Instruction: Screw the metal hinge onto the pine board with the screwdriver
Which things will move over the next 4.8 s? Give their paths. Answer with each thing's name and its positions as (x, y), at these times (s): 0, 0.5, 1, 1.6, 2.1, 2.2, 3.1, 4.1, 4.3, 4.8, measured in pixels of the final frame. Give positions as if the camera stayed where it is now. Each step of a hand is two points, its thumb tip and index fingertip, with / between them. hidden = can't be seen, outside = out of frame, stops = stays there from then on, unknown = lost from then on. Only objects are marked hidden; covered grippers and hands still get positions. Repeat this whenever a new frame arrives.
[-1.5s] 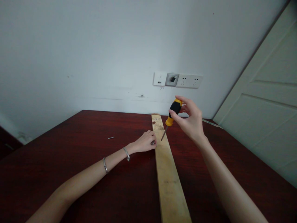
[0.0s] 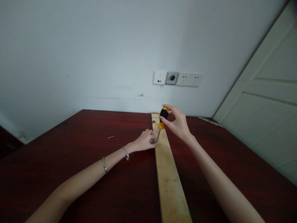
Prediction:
yellow and black screwdriver: (162, 121) (162, 121) (165, 120) (169, 120) (170, 116) (169, 116) (162, 121) stops
left hand: (156, 145)/(155, 144) (156, 144)/(155, 144) (156, 145)/(155, 145) (157, 145)/(157, 144) (153, 153)/(156, 136) (152, 153)/(154, 137) (151, 151)/(153, 140) stops
right hand: (162, 117)/(162, 106) (162, 117)/(163, 107) (165, 115)/(166, 104) (167, 115)/(168, 103) (171, 111)/(173, 99) (169, 112)/(172, 99) (163, 117)/(163, 105) (162, 118)/(162, 106) stops

